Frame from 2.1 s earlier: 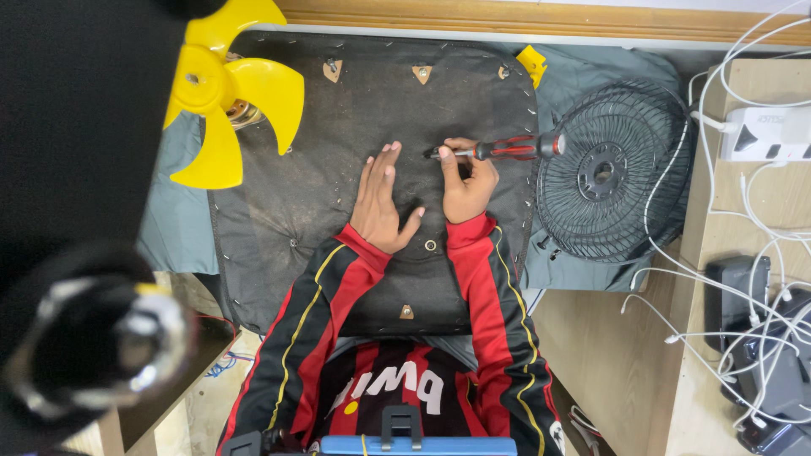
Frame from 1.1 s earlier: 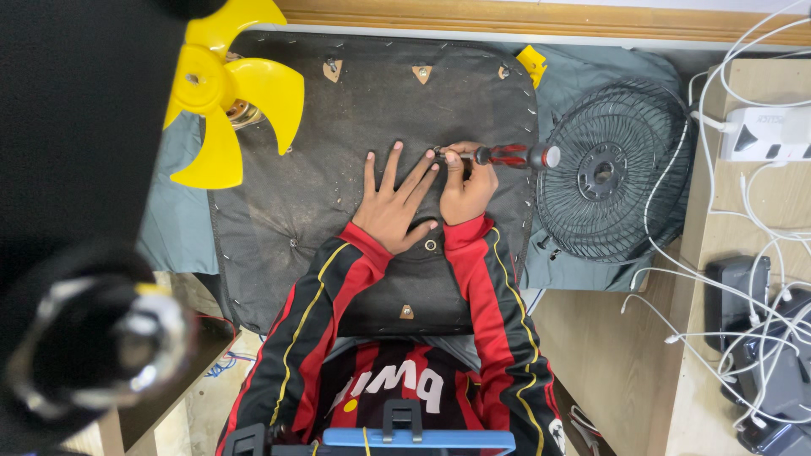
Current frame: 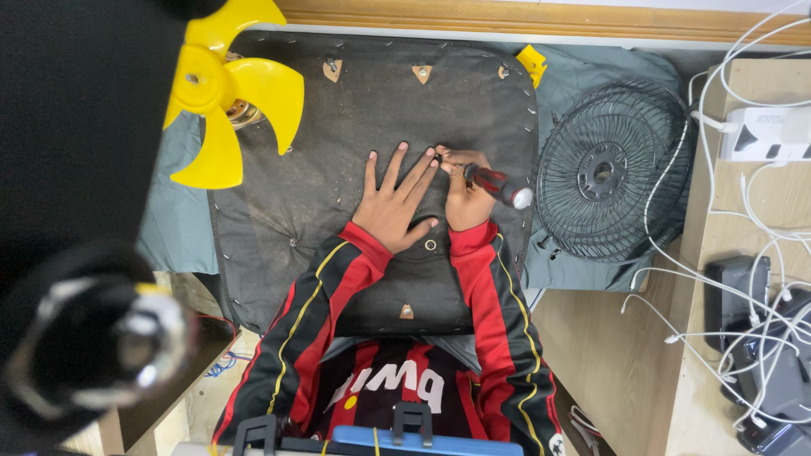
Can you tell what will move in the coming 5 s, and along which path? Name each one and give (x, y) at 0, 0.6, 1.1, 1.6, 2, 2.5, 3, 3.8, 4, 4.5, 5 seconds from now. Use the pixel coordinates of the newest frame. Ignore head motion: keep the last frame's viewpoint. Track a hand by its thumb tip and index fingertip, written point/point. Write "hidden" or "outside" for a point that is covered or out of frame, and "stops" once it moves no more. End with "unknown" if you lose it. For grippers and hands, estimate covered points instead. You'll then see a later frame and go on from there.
red and black screwdriver: (488, 181) (495, 176) (500, 180) (502, 184) (507, 183) (513, 175) (518, 155) (544, 149) (535, 158) (525, 166) (436, 121)
black bolt: (438, 157) (440, 149) (441, 153) (442, 154) (440, 153) (439, 151) (441, 150) (434, 144) (408, 132) (376, 163) (382, 162)
left hand: (436, 221)/(432, 162) (434, 157)/(444, 132) (435, 154)/(442, 139) (433, 157)/(443, 140) (435, 155)/(441, 140) (436, 155)/(440, 142) (431, 157)/(442, 140) (438, 141)/(431, 137) (402, 129)/(405, 126) (371, 163)/(369, 159) (380, 166)/(376, 160)
right hand: (447, 158)/(446, 159) (446, 159)/(449, 156) (450, 162)/(453, 159) (452, 159)/(458, 153) (455, 159)/(462, 153) (457, 157)/(463, 151) (457, 153)/(464, 146) (485, 157)/(489, 156) (471, 161)/(477, 158) (466, 157)/(472, 155) (434, 146)/(441, 131)

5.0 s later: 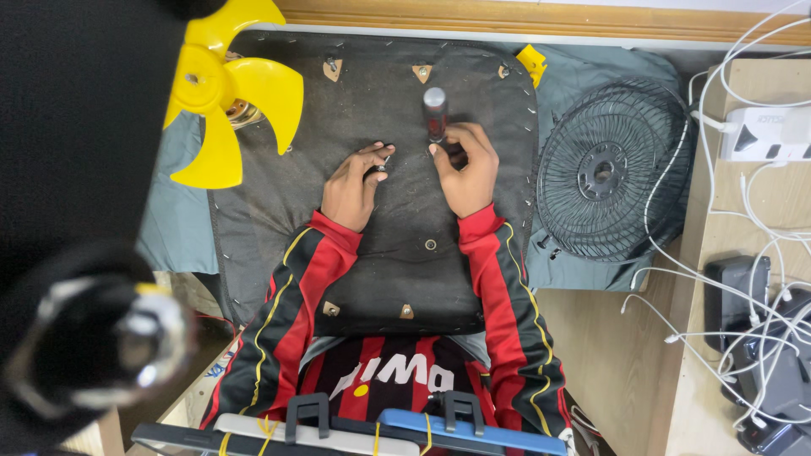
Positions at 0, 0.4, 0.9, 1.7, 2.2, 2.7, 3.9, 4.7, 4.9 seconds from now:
red and black screwdriver: (436, 123) (437, 125) (459, 146) (456, 147) (475, 161) (487, 181) (518, 177) (499, 161) (501, 170)
black bolt: (383, 163) (384, 163) (386, 162) (386, 169) (387, 174) (428, 163) (439, 153) stops
left hand: (381, 168)/(376, 162) (382, 166)/(379, 159) (382, 166)/(382, 155) (389, 172)/(388, 160) (392, 176)/(385, 168) (430, 165)/(427, 158) (431, 156)/(436, 142) stops
right hand: (434, 148)/(441, 133) (425, 141)/(438, 127) (439, 149)/(454, 140) (444, 154)/(451, 136) (452, 153)/(461, 140) (448, 165)/(467, 154) (474, 161)/(492, 156) (461, 154)/(472, 149) (462, 154)/(474, 151)

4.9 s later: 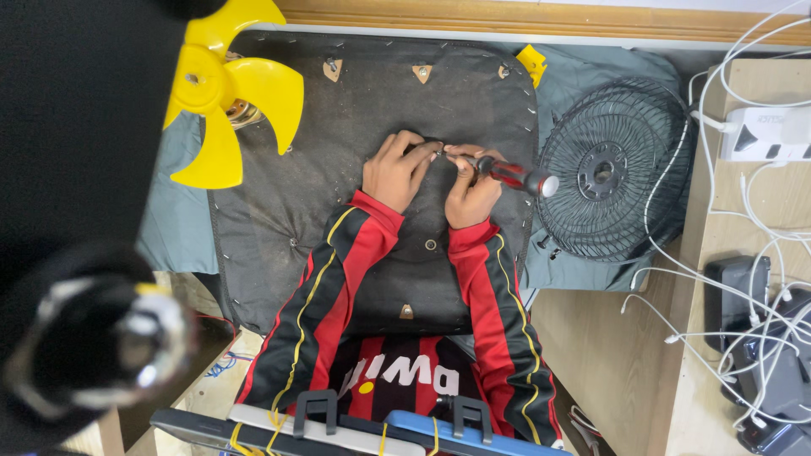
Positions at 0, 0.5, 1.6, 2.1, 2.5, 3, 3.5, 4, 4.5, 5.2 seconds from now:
red and black screwdriver: (502, 171) (471, 145) (481, 121) (476, 123) (464, 132) (468, 132) (475, 128) (471, 122) (477, 132) (464, 132)
right hand: (463, 155)/(475, 152) (445, 147)/(455, 142) (450, 142)/(454, 126) (447, 145)/(447, 144) (438, 147)/(452, 140) (440, 146)/(452, 137) (439, 145)/(454, 132) (443, 145)/(449, 140) (447, 147)/(451, 125) (436, 148)/(453, 138)

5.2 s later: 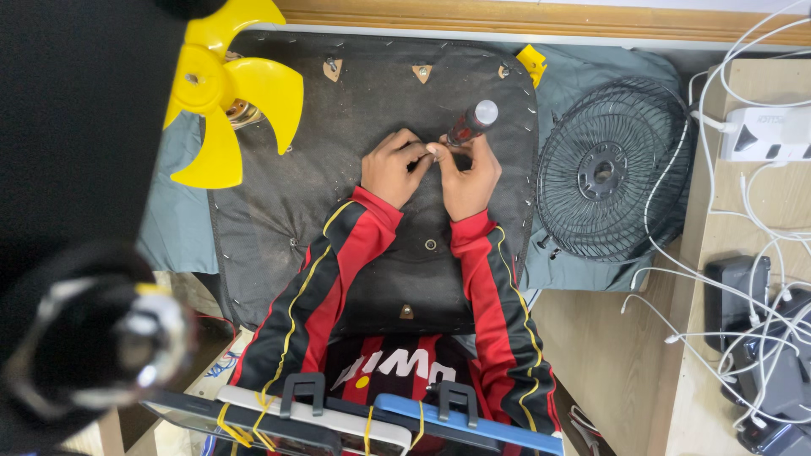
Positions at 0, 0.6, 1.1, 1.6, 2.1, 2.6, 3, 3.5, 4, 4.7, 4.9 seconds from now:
red and black screwdriver: (464, 130) (513, 139) (512, 164) (521, 163) (521, 172) (512, 164) (450, 138) stops
black bolt: (435, 151) (434, 150) (433, 148) (433, 148) (434, 140) (368, 148) (362, 151) (364, 150) stops
left hand: (432, 152)/(428, 151) (437, 157)/(437, 145) (431, 157)/(435, 139) (435, 152)/(434, 146) (439, 148)/(433, 139) (367, 171)/(362, 163) (360, 172)/(356, 169) (366, 174)/(359, 170) stops
right hand: (436, 146)/(453, 136) (462, 155)/(474, 154) (461, 153)/(472, 150) (472, 152)/(482, 149) (469, 158)/(481, 156) (460, 154)/(469, 152) (435, 147)/(446, 132) (439, 149)/(448, 135) (439, 148)/(449, 135) (428, 147)/(446, 139) (429, 149)/(446, 141)

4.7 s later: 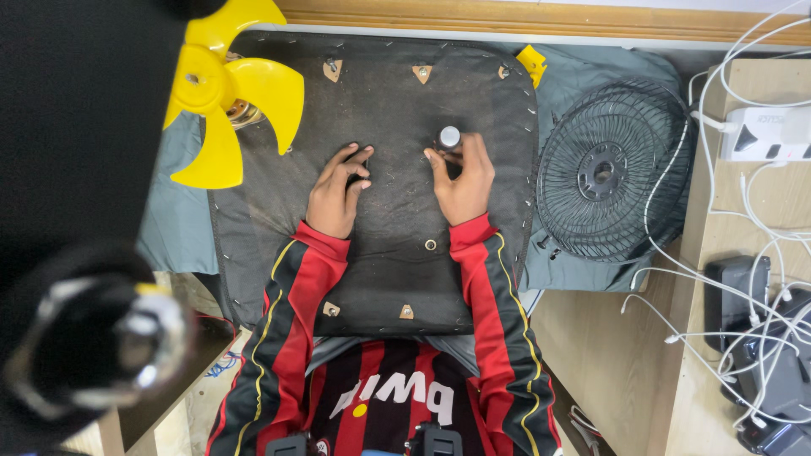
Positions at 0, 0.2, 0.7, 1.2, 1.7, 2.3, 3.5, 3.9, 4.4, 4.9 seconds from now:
red and black screwdriver: (447, 143) (448, 142) (440, 163) (469, 175) (469, 178) (471, 177) (462, 161) (442, 163) (330, 143) (310, 141)
black bolt: (366, 165) (367, 165) (373, 165) (383, 169) (373, 168) stops
left hand: (366, 177)/(359, 173) (368, 178)/(362, 174) (373, 183)/(371, 177) (370, 191)/(390, 167) (378, 193)/(381, 161) (307, 166)/(294, 142) (291, 160)/(282, 145) (290, 159)/(278, 145) (287, 156)/(278, 146) (287, 160)/(284, 144)
right hand: (428, 150)/(447, 143) (429, 152)/(447, 144) (432, 162)/(440, 148) (439, 179)/(454, 163) (440, 183)/(454, 167) (443, 181)/(456, 165) (427, 175)/(447, 152) (402, 176)/(425, 154) (310, 157)/(320, 134) (297, 152)/(306, 145)

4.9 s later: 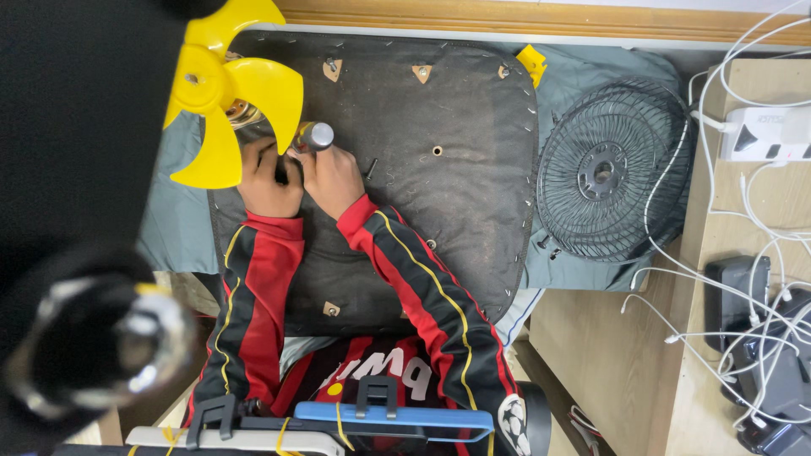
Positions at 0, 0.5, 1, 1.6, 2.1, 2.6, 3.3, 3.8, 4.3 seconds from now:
red and black screwdriver: (309, 139) (291, 149) (310, 143) (315, 158) (293, 179) (511, 172) (520, 170) (517, 170) (510, 174)
black bolt: (371, 167) (371, 167) (371, 167) (371, 167) (371, 167) (371, 167) (430, 146) (433, 143) (435, 150)
left hand: (286, 159)/(284, 142) (289, 159)/(250, 126) (285, 156)/(269, 127) (276, 155)/(270, 142) (283, 157)/(273, 142) (343, 190)/(345, 169) (434, 147)/(429, 138) (447, 145)/(441, 126) (392, 186)/(393, 148)
right hand: (297, 150)/(305, 144) (298, 149)/(296, 131) (292, 152)/(297, 135) (298, 162)/(301, 143) (302, 172)/(296, 154) (480, 162)/(501, 151) (493, 168)/(505, 157) (491, 167)/(504, 156) (473, 170)/(498, 156)

